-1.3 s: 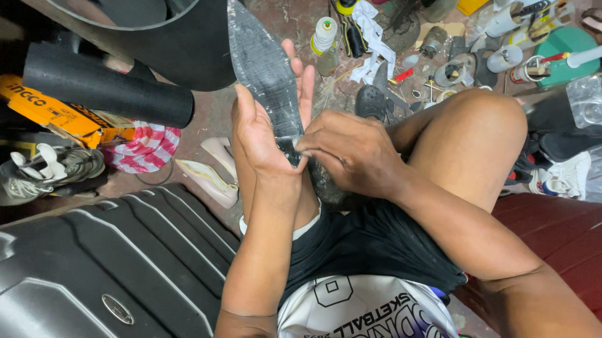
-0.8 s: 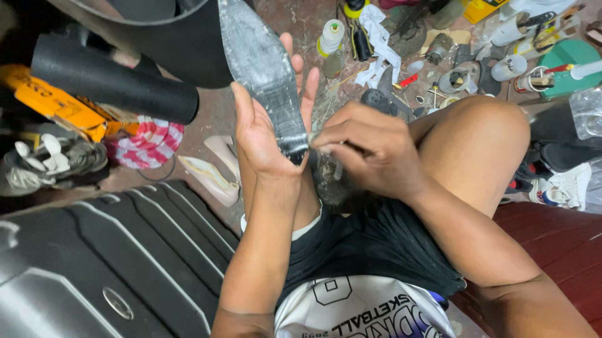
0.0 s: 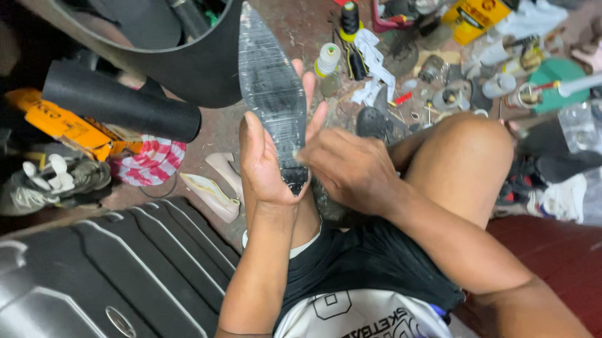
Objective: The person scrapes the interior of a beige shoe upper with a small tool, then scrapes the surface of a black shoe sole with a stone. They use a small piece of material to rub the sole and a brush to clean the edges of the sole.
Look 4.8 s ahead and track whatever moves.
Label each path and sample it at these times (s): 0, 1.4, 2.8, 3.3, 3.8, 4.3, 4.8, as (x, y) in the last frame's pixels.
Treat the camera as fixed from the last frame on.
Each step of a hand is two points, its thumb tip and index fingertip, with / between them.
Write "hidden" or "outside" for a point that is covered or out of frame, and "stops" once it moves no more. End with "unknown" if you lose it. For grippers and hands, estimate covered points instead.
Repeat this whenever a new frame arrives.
plain black shoe sole: (274, 96) (266, 169) hidden (275, 126) stops
clear glass bottle with red label: (330, 84) (330, 84) (330, 84) (330, 84) (330, 84) (348, 96) (351, 104)
small pale rubbing piece: (298, 155) (244, 152) hidden hidden (394, 85) (386, 74) (379, 83)
left hand: (244, 115)/(278, 73) (216, 170)/(274, 138) (217, 135)/(224, 136) (316, 50)/(303, 52) (337, 94)/(324, 67) (363, 97)/(357, 76) (364, 109)/(359, 92)
right hand: (309, 163)/(302, 155) (260, 153)/(252, 150) (499, 94)/(502, 97) (483, 59)/(489, 66) (400, 86)/(397, 84) (387, 75)/(387, 75) (381, 82)/(381, 79)

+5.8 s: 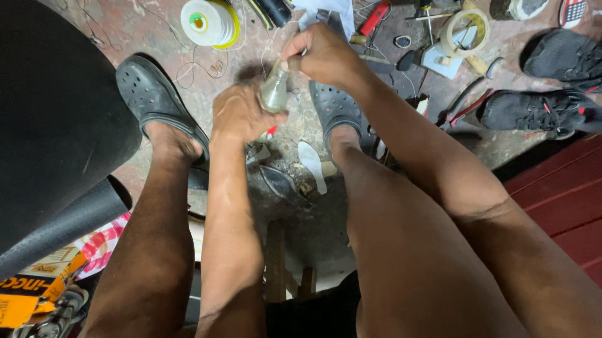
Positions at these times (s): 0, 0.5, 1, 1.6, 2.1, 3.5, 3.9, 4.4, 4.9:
black sole with beige folded edging: (283, 186) (283, 186) (283, 186) (283, 186) (271, 166) hidden hidden outside outside
clear glass bottle with red label: (272, 100) (234, 65) (231, 51) (214, 53) hidden hidden hidden hidden hidden
small pale rubbing piece: (285, 65) (314, 65) (331, 51) (331, 50) hidden outside outside hidden hidden
left hand: (283, 118)/(263, 89) (242, 81)/(213, 42) (241, 64)/(219, 53) (214, 134)/(218, 149) (293, 174)/(289, 180) outside unknown
right hand: (284, 62)/(279, 61) (320, 63)/(314, 64) (342, 49)/(339, 52) (340, 51)/(335, 51) (352, 52)/(356, 58) outside outside unknown

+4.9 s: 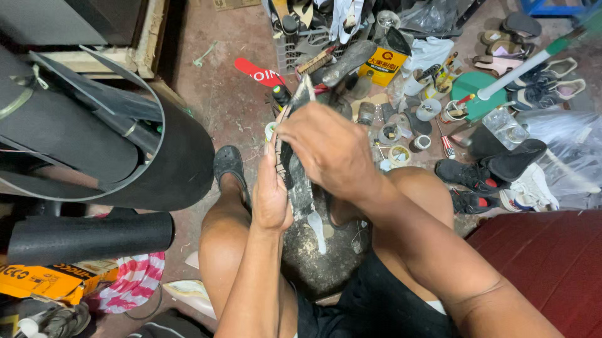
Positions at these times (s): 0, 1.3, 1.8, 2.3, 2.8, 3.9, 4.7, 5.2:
black sole with beige folded edging: (295, 155) (294, 160) (272, 149) (268, 152) (278, 152) (280, 157) (243, 150) (221, 152)
small pale rubbing piece: hidden (303, 95) (281, 163) (277, 145) (277, 116) hidden (265, 201) (270, 196)
left hand: (266, 157)/(286, 135) (254, 149)/(296, 135) (235, 144)/(278, 127) (232, 144)/(274, 125) (245, 143)/(283, 126) (251, 148)/(286, 136) (207, 144)/(233, 112) (183, 142)/(219, 105)
right hand: (284, 125)/(283, 116) (309, 96)/(304, 90) (294, 164)/(280, 156) (291, 150)/(278, 142) (287, 132)/(281, 124) (276, 151)/(267, 143) (274, 205)/(262, 196) (281, 195)/(276, 192)

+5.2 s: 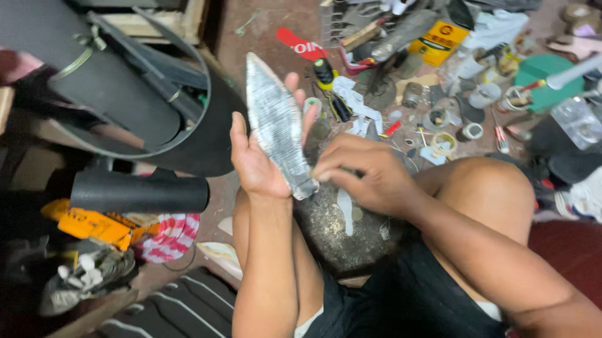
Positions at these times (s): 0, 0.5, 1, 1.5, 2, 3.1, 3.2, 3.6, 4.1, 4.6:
black sole with beige folded edging: (277, 127) (281, 130) (297, 127) (297, 130) (310, 138) (303, 136) (310, 140) (316, 147) (289, 125) (291, 103)
small pale rubbing piece: (315, 177) (294, 169) (289, 162) (295, 146) (294, 123) (324, 102) (332, 85) (359, 84) (328, 151) (311, 159)
left hand: (235, 113)/(272, 79) (241, 120)/(269, 84) (261, 113)/(298, 82) (265, 118)/(296, 81) (270, 123)/(317, 109) (266, 122)/(306, 103) (275, 122)/(316, 105) (286, 126)/(325, 106) (260, 119)/(285, 84) (246, 114)/(298, 83)
right hand: (326, 178)/(321, 174) (308, 176)/(301, 170) (299, 175)/(291, 165) (312, 153)/(305, 146) (304, 135)/(298, 127) (334, 115)/(331, 106) (338, 98)/(338, 88) (363, 85)/(363, 79) (333, 151)/(329, 152) (313, 159)/(308, 155)

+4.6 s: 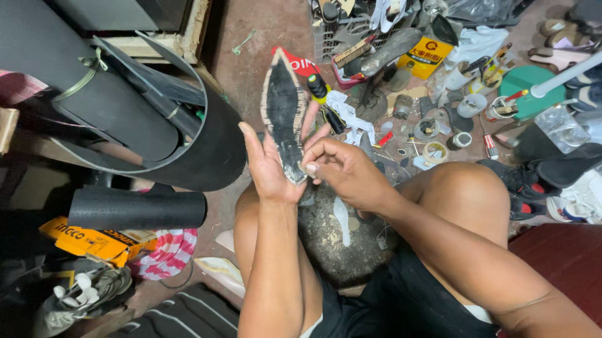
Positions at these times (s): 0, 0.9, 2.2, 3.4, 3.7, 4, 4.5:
black sole with beige folded edging: (285, 115) (298, 105) (259, 96) (267, 106) (263, 96) (276, 94) (267, 97)
small pale rubbing piece: (307, 168) (291, 162) (284, 160) (277, 160) (278, 170) (276, 124) (272, 159)
left hand: (242, 126)/(291, 96) (252, 125)/(306, 97) (238, 127)/(270, 95) (264, 133)/(271, 101) (252, 128)/(278, 97) (267, 130)/(275, 95) (241, 133)/(273, 99)
right hand: (308, 168)/(303, 164) (303, 161)/(295, 156) (298, 166)/(292, 161) (287, 164)/(282, 156) (289, 175)/(284, 169) (284, 127)/(279, 120) (282, 163)/(278, 156)

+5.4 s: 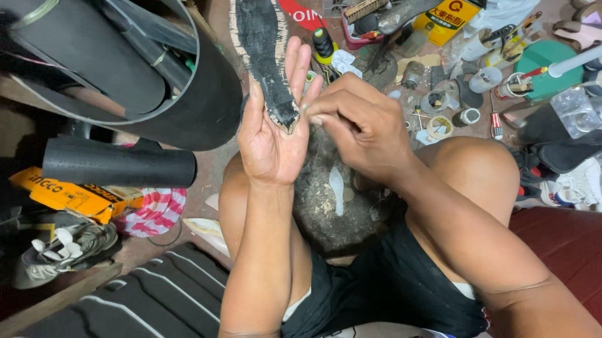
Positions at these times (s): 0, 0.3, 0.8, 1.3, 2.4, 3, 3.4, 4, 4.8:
black sole with beige folded edging: (263, 47) (273, 45) (262, 36) (293, 33) (332, 57) (350, 68) (354, 65) (351, 79) (350, 79)
small pale rubbing piece: (310, 116) (291, 113) (293, 129) (300, 96) (321, 103) (338, 108) (332, 102) (328, 114) (324, 102)
left hand: (252, 84)/(275, 44) (263, 88)/(284, 48) (253, 89)/(271, 48) (262, 91)/(296, 52) (283, 104)/(324, 96) (323, 148)/(329, 81) (283, 99)/(328, 104) (281, 112)/(346, 101) (304, 113)/(328, 96)
right hand: (321, 117)/(312, 110) (296, 118)/(291, 107) (312, 138)/(304, 126) (309, 111)/(306, 97) (333, 104)/(328, 98) (341, 107)/(334, 103) (349, 111)/(340, 100) (340, 120)/(333, 111) (333, 108)/(330, 98)

